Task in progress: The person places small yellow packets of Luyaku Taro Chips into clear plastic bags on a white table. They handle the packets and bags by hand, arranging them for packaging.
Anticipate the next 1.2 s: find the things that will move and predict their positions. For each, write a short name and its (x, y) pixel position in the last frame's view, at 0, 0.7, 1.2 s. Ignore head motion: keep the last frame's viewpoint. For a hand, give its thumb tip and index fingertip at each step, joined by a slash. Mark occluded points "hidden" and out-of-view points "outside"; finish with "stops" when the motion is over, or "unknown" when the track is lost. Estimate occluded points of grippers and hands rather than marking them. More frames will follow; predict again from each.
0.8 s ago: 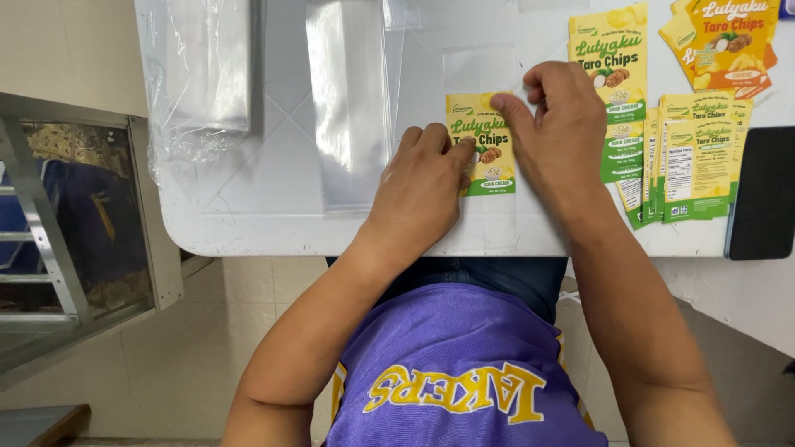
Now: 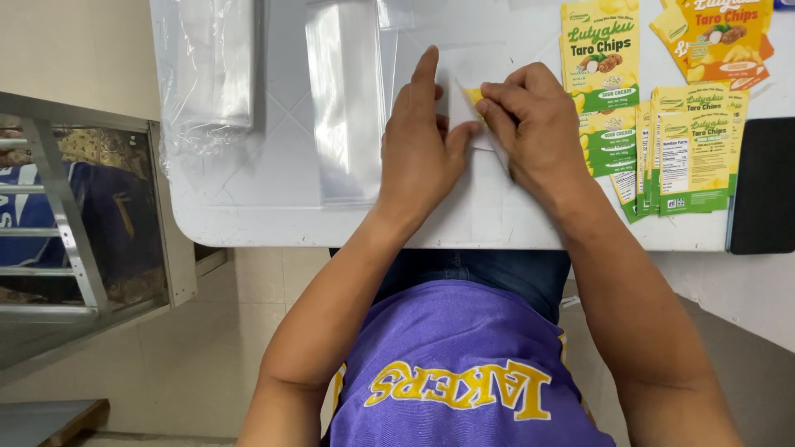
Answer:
yellow taro chips label: (482, 112) (465, 142) (488, 139)
white backing paper: (465, 117) (328, 307) (335, 324)
left hand: (471, 127)/(429, 53) (320, 309)/(313, 312) (330, 336)/(337, 339)
right hand: (482, 102)/(482, 87) (438, 180)/(483, 102) (446, 187)/(449, 168)

